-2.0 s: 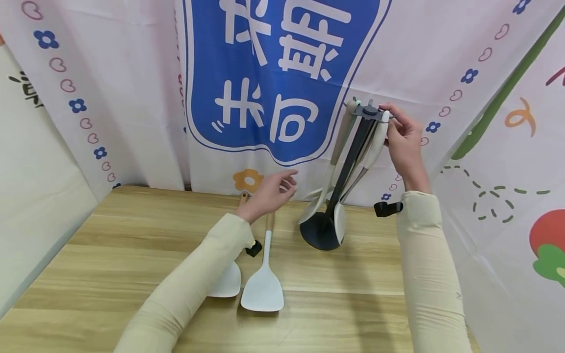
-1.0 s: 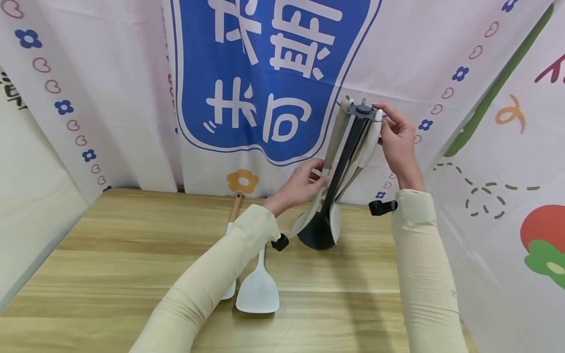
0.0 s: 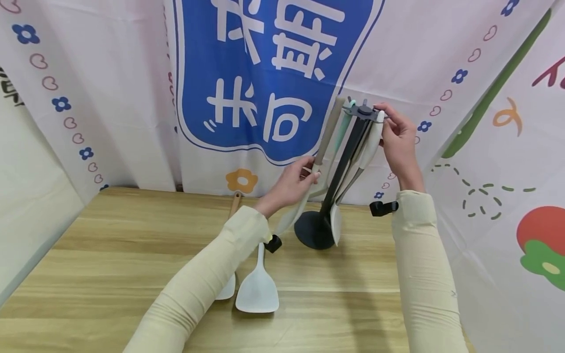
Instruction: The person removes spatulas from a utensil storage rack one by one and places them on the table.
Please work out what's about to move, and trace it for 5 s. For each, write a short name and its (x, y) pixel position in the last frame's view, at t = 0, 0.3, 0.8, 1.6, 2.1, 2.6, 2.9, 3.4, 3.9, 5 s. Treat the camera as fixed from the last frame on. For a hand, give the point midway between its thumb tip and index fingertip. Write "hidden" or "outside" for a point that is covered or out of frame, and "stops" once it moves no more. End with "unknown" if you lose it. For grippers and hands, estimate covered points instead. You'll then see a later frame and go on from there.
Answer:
beige spatula with gray handle: (316, 171) (311, 167) (303, 171) (288, 176) (280, 179) (265, 179) (258, 180) (246, 182) (232, 184) (206, 189)
left hand: (313, 169) (308, 167) (302, 170) (287, 174) (278, 177) (264, 177) (257, 177) (245, 177) (232, 175) (203, 177)

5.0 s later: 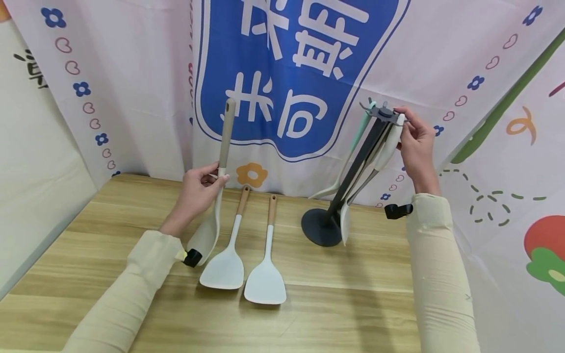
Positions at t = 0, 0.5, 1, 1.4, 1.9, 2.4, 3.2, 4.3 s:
beige spatula with gray handle: (221, 181) (214, 185) (212, 189) (209, 191) (204, 196) (200, 202) (197, 208) (194, 219)
left hand: (219, 169) (213, 173) (209, 178) (205, 179) (202, 182) (198, 188) (195, 193) (194, 205)

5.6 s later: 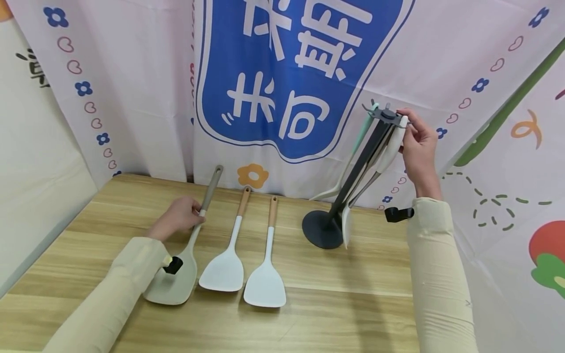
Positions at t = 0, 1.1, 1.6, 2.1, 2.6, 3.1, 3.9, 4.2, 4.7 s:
left hand: (197, 217) (194, 227) (194, 228) (194, 227) (195, 224) (207, 200) (293, 164) (317, 165) (341, 157)

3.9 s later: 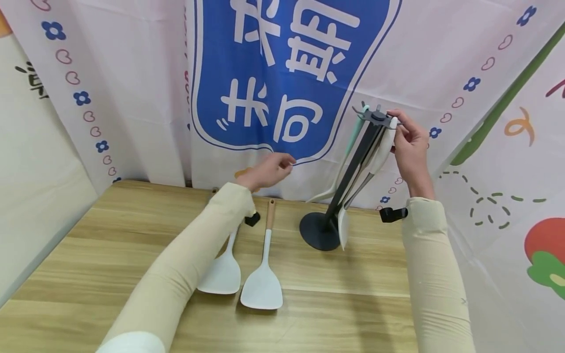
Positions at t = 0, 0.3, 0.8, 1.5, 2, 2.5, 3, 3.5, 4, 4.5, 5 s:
white spatula with mint handle: (342, 165) (342, 165) (341, 162) (336, 160) (334, 160) (334, 158) (332, 158) (334, 157) (332, 156) (318, 156) (308, 161)
left hand: (287, 166) (312, 167) (335, 159) (335, 157) (332, 158) (331, 156) (331, 155) (330, 153) (328, 151) (314, 152) (305, 155)

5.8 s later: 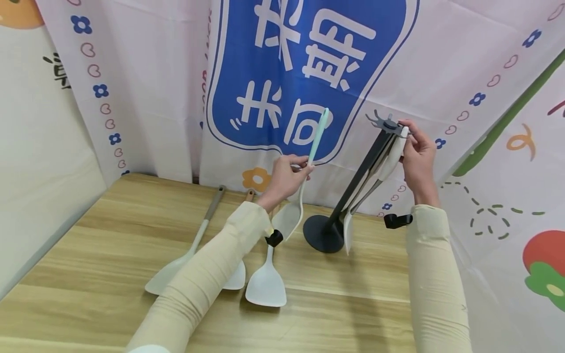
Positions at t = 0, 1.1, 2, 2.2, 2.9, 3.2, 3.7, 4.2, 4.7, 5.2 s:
white spatula with mint handle: (306, 173) (281, 180) (263, 181) (259, 181) (241, 184) (233, 185) (218, 186) (204, 187) (190, 193) (176, 201)
left hand: (305, 163) (281, 168) (261, 168) (258, 168) (240, 170) (231, 171) (216, 171) (202, 173) (190, 178) (177, 186)

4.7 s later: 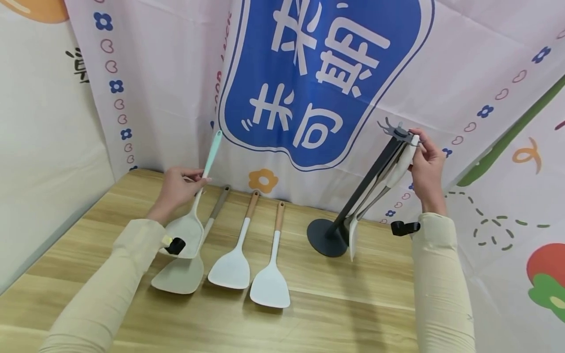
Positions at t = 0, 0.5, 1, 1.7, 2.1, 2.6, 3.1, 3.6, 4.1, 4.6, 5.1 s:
white spatula with mint handle: (200, 191) (185, 199) (175, 206) (165, 217) (166, 218) (167, 218) (165, 221) (165, 223) (166, 222) (167, 222) hidden
left hand: (200, 176) (187, 183) (178, 191) (170, 200) (171, 203) (169, 202) (170, 207) (169, 210) (170, 208) (170, 204) (203, 186)
right hand: (401, 134) (402, 134) (401, 135) (401, 135) (401, 135) (401, 135) (402, 135) (402, 135) (402, 134) (405, 133) (402, 146)

